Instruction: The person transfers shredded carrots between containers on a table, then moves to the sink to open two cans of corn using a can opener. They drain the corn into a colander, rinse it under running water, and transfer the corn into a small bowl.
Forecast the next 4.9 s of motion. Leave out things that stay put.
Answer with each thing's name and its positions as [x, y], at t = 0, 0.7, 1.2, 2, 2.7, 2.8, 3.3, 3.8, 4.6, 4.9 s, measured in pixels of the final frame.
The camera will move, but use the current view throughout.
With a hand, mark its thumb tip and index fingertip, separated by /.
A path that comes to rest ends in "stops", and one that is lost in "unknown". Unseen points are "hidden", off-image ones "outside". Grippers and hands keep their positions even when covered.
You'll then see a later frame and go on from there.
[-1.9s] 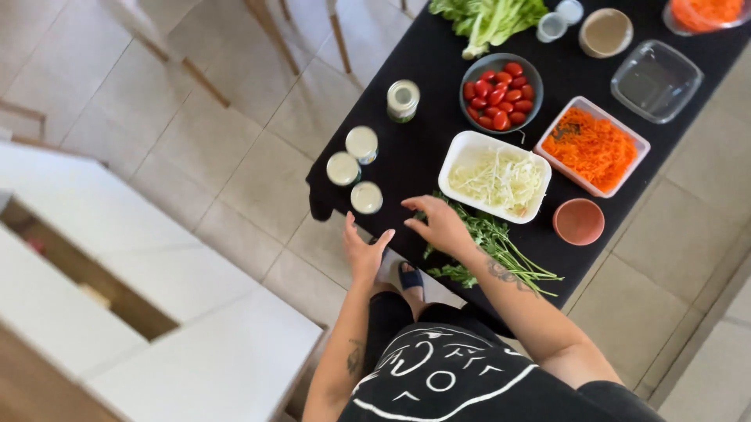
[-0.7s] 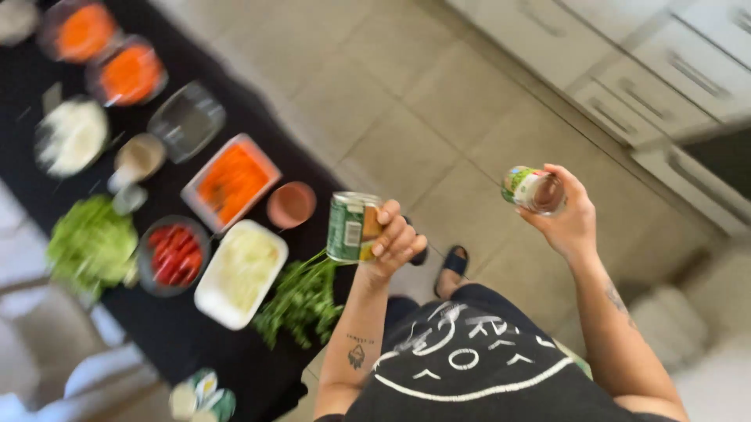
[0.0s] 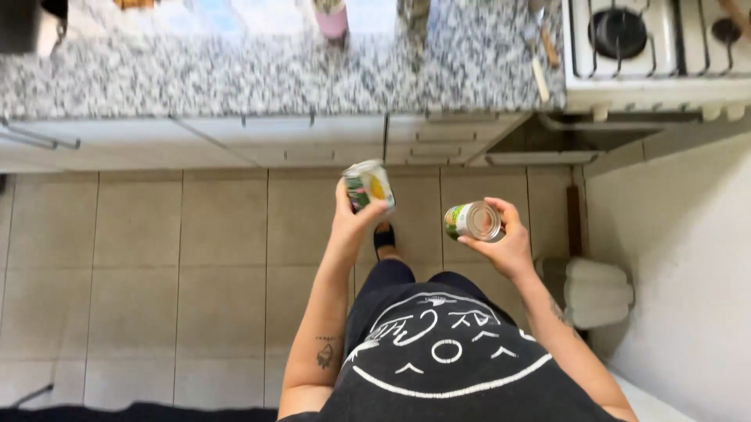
green-labeled corn can: [368, 186] [393, 65] [388, 41] [388, 41] [388, 41] [388, 41] [388, 41] [352, 68] [57, 18] [41, 10]
tin can with light green label: [473, 222] [442, 47] [444, 46] [444, 46] [444, 46] [444, 46] [444, 46] [433, 48] [128, 4] outside
red can opener: hidden hidden hidden [424, 184] [423, 191] [430, 187] [504, 76] [442, 27] outside outside
white cutlery drawer: [452, 124] hidden hidden [468, 164] [471, 162] [471, 161] [462, 126] hidden hidden hidden
left hand: [389, 202]/[353, 172] [395, 75]/[398, 33] [403, 108]/[391, 74] [402, 238]/[404, 233] [401, 242]/[403, 226] [401, 236]/[402, 224] [405, 98]/[390, 64] [371, 74]/[341, 37] [112, 35]/outside [152, 12]/outside
right hand: [460, 244]/[488, 199] [437, 56]/[452, 8] [451, 136]/[456, 123] [493, 210]/[493, 209] [425, 191]/[429, 192] [433, 188]/[438, 187] [506, 67]/[504, 64] [432, 57]/[432, 18] [135, 29]/outside outside

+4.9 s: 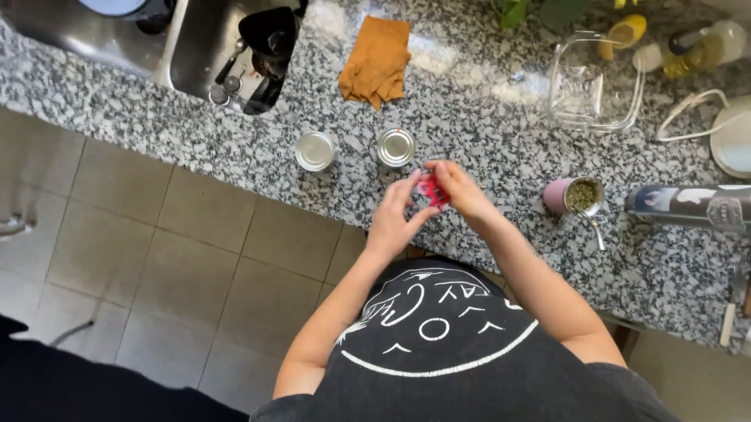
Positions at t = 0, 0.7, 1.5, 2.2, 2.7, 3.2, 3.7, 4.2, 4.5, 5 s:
tin can with light green label: [395, 149] [398, 153] [398, 149] [398, 153] [404, 144] [404, 143] [399, 141] [398, 138] [400, 141] [394, 134]
red can opener: [433, 190] [433, 157] [426, 141] [426, 148] [427, 137] [427, 142] [429, 141] [419, 132] [425, 143] [418, 130]
left hand: [440, 211]/[420, 170] [398, 181]/[397, 120] [397, 134]/[389, 128] [361, 139]/[384, 84] [413, 164]/[409, 124] [414, 158]/[403, 120] [416, 167]/[392, 102] [411, 164]/[406, 115] [414, 161]/[406, 118] [405, 152]/[395, 107]
right hand: [438, 163]/[425, 166] [430, 159]/[434, 148] [429, 147]/[423, 139] [426, 154]/[424, 150] [423, 144]/[430, 150] [420, 131]/[430, 142] [421, 123]/[425, 133] [417, 133]/[421, 134] stops

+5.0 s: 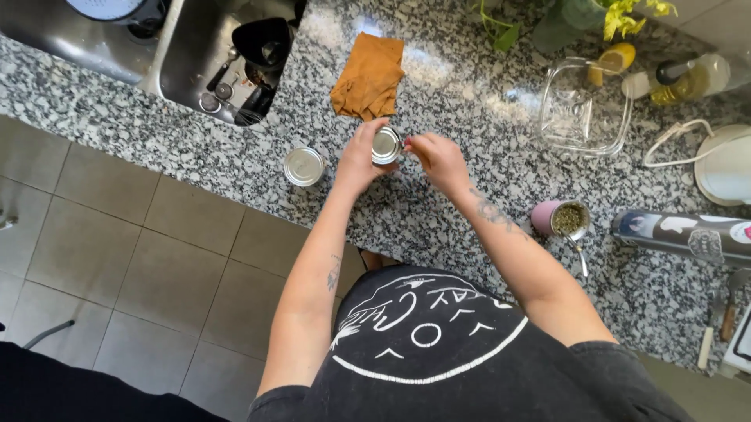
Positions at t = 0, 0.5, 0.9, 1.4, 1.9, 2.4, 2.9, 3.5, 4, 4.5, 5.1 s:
tin can with light green label: [385, 145] [389, 149] [387, 146] [389, 153] [389, 145] [390, 146] [391, 156] stops
red can opener: [408, 144] [414, 152] [407, 153] [409, 141] [412, 139] [415, 150] [415, 148] [416, 160] [421, 161] [422, 163] [422, 172]
left hand: [396, 164]/[387, 119] [401, 171]/[390, 127] [397, 165]/[387, 124] [400, 178]/[390, 134] [400, 167]/[385, 127] [400, 168]/[387, 127] [403, 181]/[394, 136] [403, 176]/[390, 138] [408, 184]/[397, 122] [406, 184]/[395, 146] [405, 182]/[395, 142]
right hand: [408, 143]/[413, 151] [405, 133]/[413, 145] [407, 147]/[414, 164] [408, 142]/[411, 145] [411, 134]/[417, 143] [405, 131]/[412, 144] [406, 137]/[415, 146] [412, 155]/[422, 162] [412, 141]/[416, 151] [413, 148]/[425, 161] [418, 148]/[423, 167]

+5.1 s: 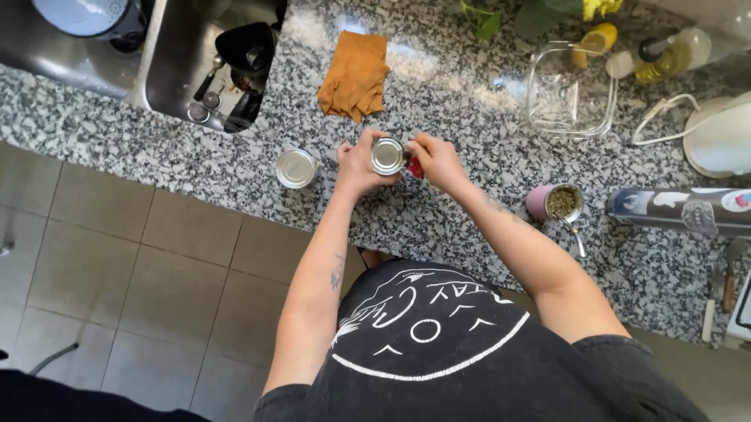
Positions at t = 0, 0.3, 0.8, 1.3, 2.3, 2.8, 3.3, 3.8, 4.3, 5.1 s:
red can opener: [414, 166] [413, 170] [410, 157] [412, 163] [410, 164] [414, 175] [412, 158] [408, 165] [407, 173] [434, 150]
left hand: [399, 177]/[385, 139] [401, 178]/[384, 139] [401, 180]/[383, 142] [399, 178]/[383, 140] [401, 184]/[384, 146] [403, 186]/[384, 148] [400, 176]/[381, 143] [398, 175]/[377, 144] [399, 171]/[376, 144] [406, 190]/[368, 138]
right hand: [408, 143]/[415, 161] [406, 146]/[414, 161] [403, 144]/[420, 154] [407, 147]/[418, 163] [408, 162]/[416, 174] [409, 152]/[416, 167] [408, 147]/[417, 155] [405, 157]/[414, 170] [404, 159]/[412, 173] [438, 154]/[435, 149]

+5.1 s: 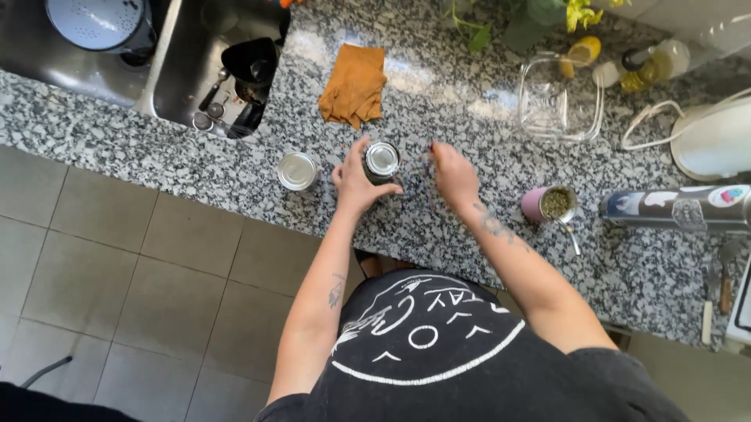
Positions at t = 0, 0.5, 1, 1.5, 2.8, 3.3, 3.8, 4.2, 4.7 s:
green-labeled corn can: [297, 172] [297, 172] [297, 172] [293, 168] [284, 170] [294, 170] [299, 171] [298, 166] [282, 162]
red can opener: [432, 150] [446, 127] [446, 127] [457, 119] [312, 166] [316, 165] [316, 179] [317, 181] [308, 169]
left hand: [405, 188]/[367, 139] [393, 167]/[366, 144] [330, 181]/[297, 134] [300, 195]/[279, 145] [285, 198]/[306, 150] [296, 193]/[304, 152] [301, 196]/[307, 151] [302, 189]/[303, 147] [289, 195]/[298, 143]
right hand: [435, 154]/[432, 149] [373, 169]/[385, 134] [426, 159]/[430, 135] [462, 129]/[465, 132] [310, 169]/[313, 172] [311, 159]/[319, 171] [312, 157]/[312, 170] [317, 166]/[319, 179] [302, 153]/[306, 157]

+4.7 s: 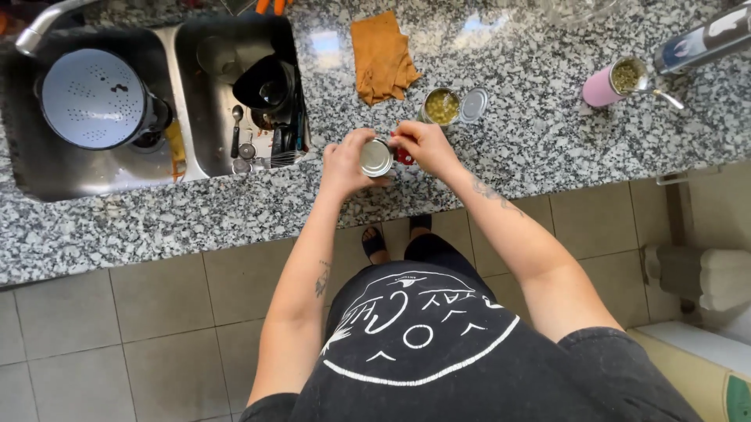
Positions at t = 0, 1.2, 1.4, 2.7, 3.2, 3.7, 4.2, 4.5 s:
red can opener: [401, 154] [398, 160] [398, 157] [405, 158] [403, 165] [404, 173] [403, 159] [401, 160]
left hand: [389, 188]/[376, 135] [385, 168]/[361, 128] [384, 185]/[372, 135] [393, 189]/[374, 150] [390, 183]/[371, 149] [393, 175]/[369, 145] stops
right hand: [390, 141]/[395, 142] [392, 140]/[397, 150] [388, 141]/[393, 144] [394, 144]/[401, 153] [397, 162]/[406, 172] [400, 151]/[404, 162] [398, 151]/[407, 160] [400, 157]/[407, 172]

